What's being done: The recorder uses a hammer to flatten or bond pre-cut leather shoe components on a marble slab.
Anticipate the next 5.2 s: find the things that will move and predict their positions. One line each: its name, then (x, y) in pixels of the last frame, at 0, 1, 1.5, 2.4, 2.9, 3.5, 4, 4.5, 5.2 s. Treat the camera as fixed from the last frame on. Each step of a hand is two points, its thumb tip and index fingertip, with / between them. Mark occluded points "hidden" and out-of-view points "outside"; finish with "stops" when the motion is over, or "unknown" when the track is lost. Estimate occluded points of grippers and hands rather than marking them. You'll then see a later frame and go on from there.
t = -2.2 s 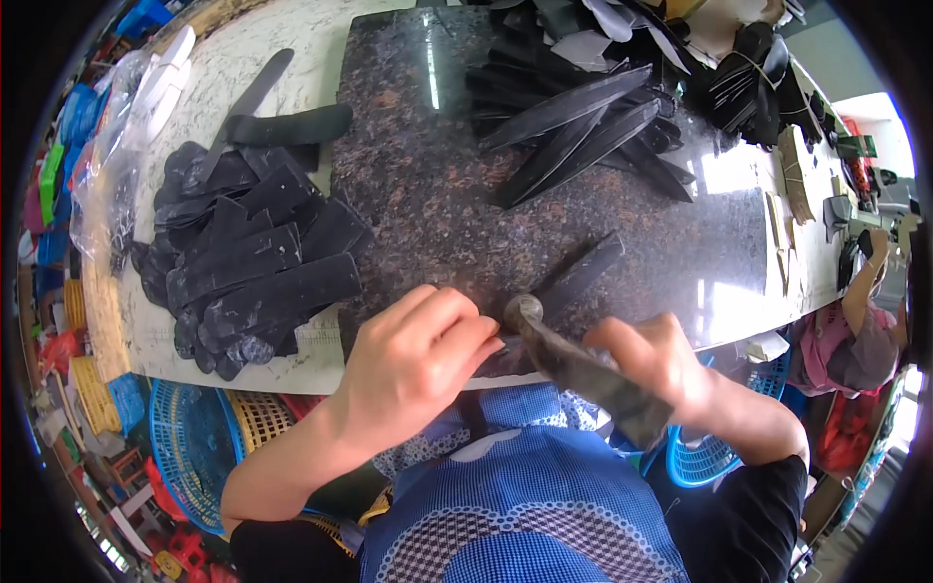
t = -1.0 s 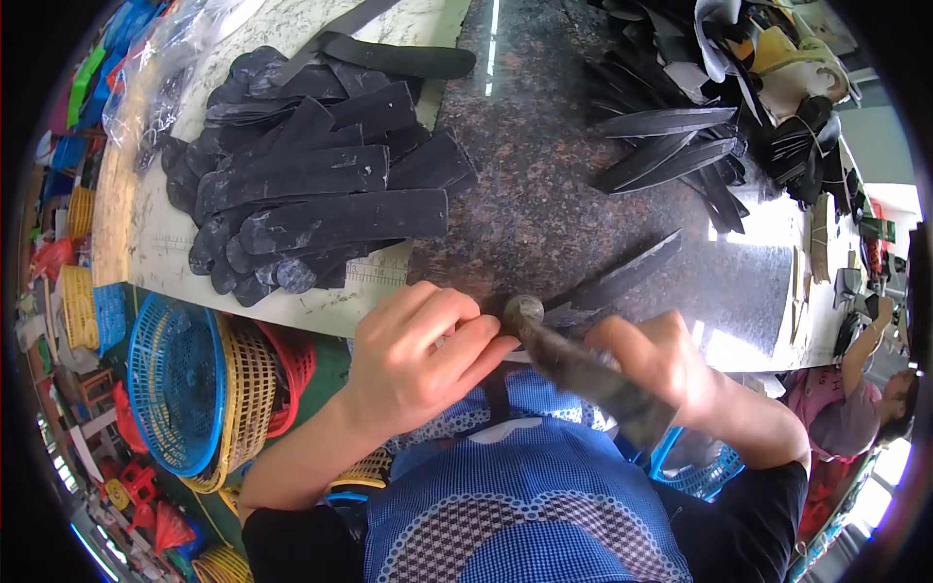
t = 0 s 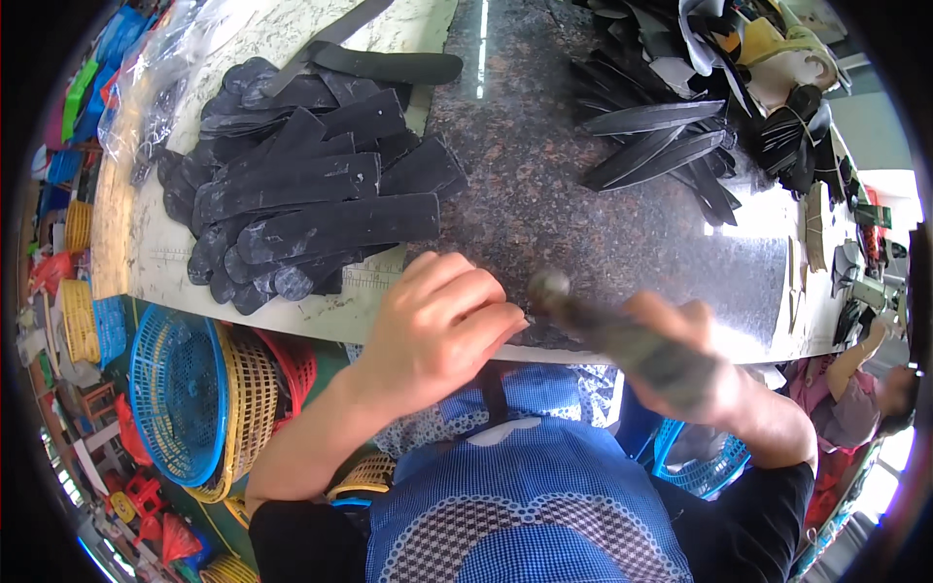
metal cobbler's hammer: (620, 338) (618, 339) (609, 358) (610, 355) (628, 366) (621, 353) (599, 360) (624, 371) (665, 303)
black leather strip: (561, 335) (555, 335) (546, 344) (544, 348) (548, 348) (550, 348) (538, 354) (541, 351) (544, 346)
left hand: (503, 330)/(508, 314) (507, 335)/(509, 321) (512, 327)/(523, 309) (521, 337)/(526, 323) (526, 340)/(531, 326) (529, 336)/(533, 324) (528, 340)/(539, 330) (537, 348)/(537, 334) (563, 298)/(577, 276)
right hand: (611, 352)/(621, 330) (602, 362)/(615, 331) (617, 355)/(630, 329) (611, 354)/(626, 330) (612, 358)/(631, 339) (620, 356)/(631, 335) (612, 353)/(635, 335) (618, 354)/(633, 335) (656, 333)/(669, 313)

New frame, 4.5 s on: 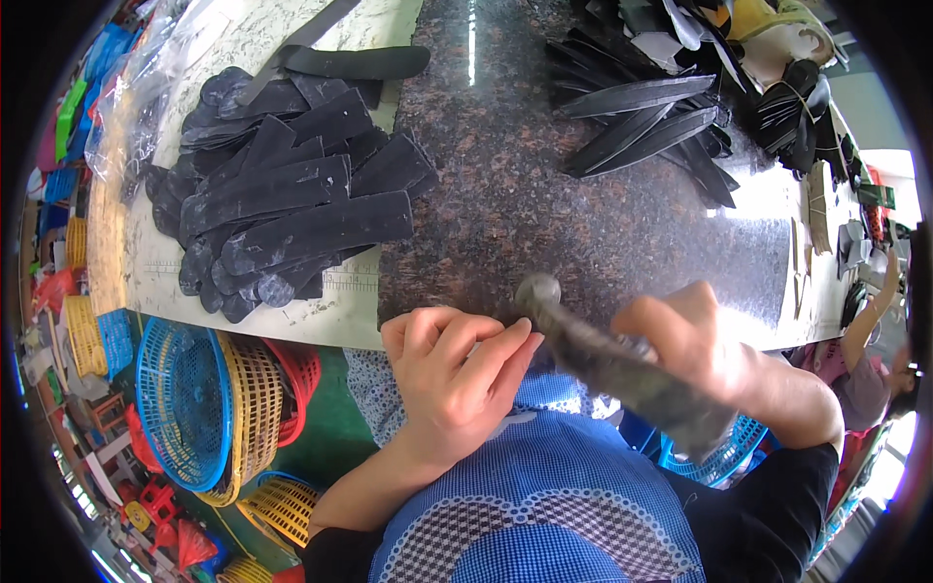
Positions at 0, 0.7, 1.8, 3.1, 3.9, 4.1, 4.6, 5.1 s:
metal cobbler's hammer: (615, 369) (660, 295) (682, 280) (704, 243) (644, 250) (597, 330) (571, 323) (530, 355)
black leather strip: (528, 349) (530, 344) (582, 253) (587, 249) (570, 254) (578, 252) (566, 249) (555, 256)
left hand: (526, 346)/(524, 333) (551, 293)/(563, 270) (572, 256)/(592, 230) (543, 287)/(580, 242) (492, 327)/(517, 290) (484, 328)/(500, 297) (480, 328)/(472, 322) (469, 334)/(458, 340)
right hand: (608, 352)/(624, 331) (651, 327)/(663, 306) (680, 297)/(679, 272) (666, 267)/(669, 273) (616, 299)/(617, 265) (598, 326)/(598, 302) (576, 325)/(586, 307) (544, 346)/(575, 332)

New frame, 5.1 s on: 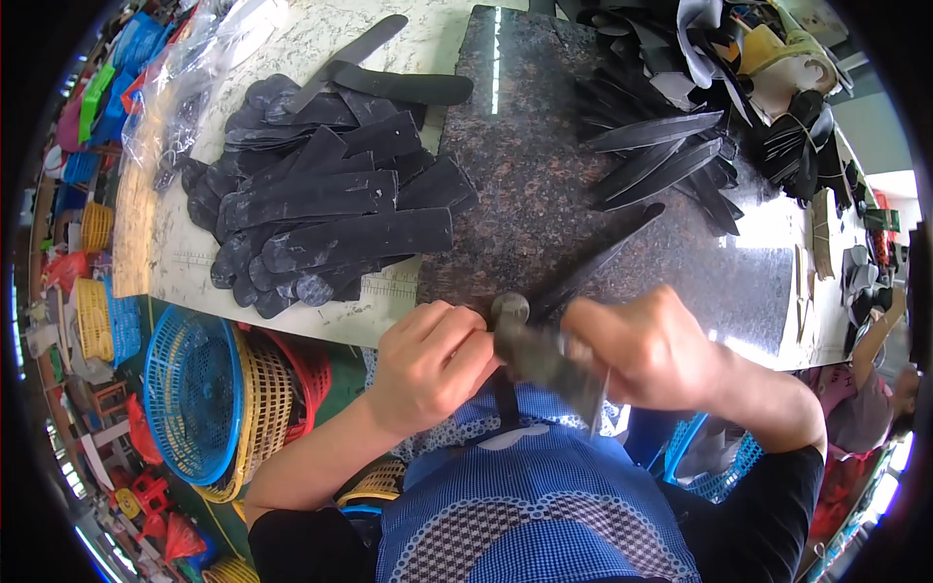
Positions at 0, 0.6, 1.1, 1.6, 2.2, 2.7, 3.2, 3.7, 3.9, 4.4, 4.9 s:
metal cobbler's hammer: (551, 361) (790, 295) (782, 292) (774, 296) (783, 285) (774, 282) (749, 254) (696, 237) (635, 262) (651, 263) (426, 179)
black leather strip: (576, 274) (610, 232) (581, 225) (568, 225) (649, 120) stops
pair of crossed black leather strips: (372, 79) (372, 79) (372, 79) (372, 79) (372, 79) (366, 81) outside (350, 0) stops
black leather strip: (357, 239) (357, 239) (357, 239) (357, 239) (357, 239) (357, 239) (357, 239) (374, 238) (380, 240) (402, 226) (351, 267)
left hand: (494, 343)/(485, 347) (589, 265)/(611, 229) (597, 235)/(602, 221) (597, 208)/(602, 188) (557, 195)/(582, 157) (323, 101)/(309, 69) outside (350, 249)/(354, 201) (376, 261)/(378, 216) (394, 234)/(406, 193) (341, 252)/(340, 240)
right hand: (564, 354)/(592, 341) (777, 300)/(757, 313) (771, 302)/(749, 307) (760, 310)/(742, 314) (759, 303)/(751, 281) (751, 295)/(743, 285) (722, 272)/(715, 276) (664, 280)/(666, 280) (601, 310)/(607, 302) (603, 339)/(619, 302) (393, 271)/(437, 206)

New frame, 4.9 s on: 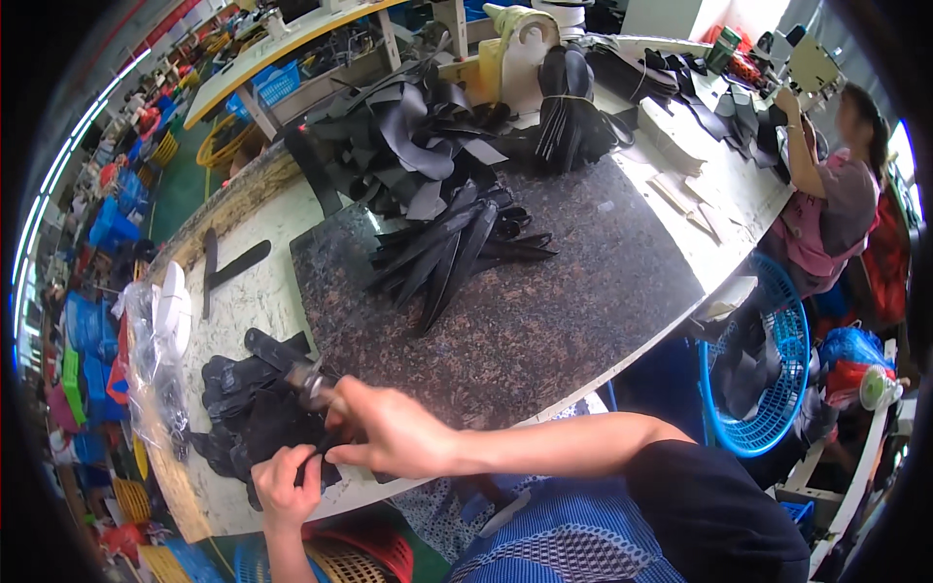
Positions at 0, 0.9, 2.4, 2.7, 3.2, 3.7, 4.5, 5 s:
metal cobbler's hammer: (321, 394) (481, 356) (563, 341) (559, 340) (555, 320) (536, 315) (530, 385) (504, 425)
black leather strip: (318, 463) (447, 467) (486, 370) (483, 370) (480, 357) (474, 371) (468, 374) (458, 391)
left hand: (313, 456)/(305, 450) (450, 461)/(436, 456) (473, 393)/(478, 367) (471, 403)/(474, 385) (478, 385)/(479, 358) (466, 416)/(468, 382) (445, 440)/(443, 417) (440, 457)/(432, 442)
right hand: (336, 455)/(338, 404) (463, 448)/(475, 414) (567, 365)/(564, 345) (563, 382)/(558, 355) (561, 352)/(557, 332) (542, 367)/(530, 353) (521, 400)/(514, 385) (509, 415)/(497, 405)

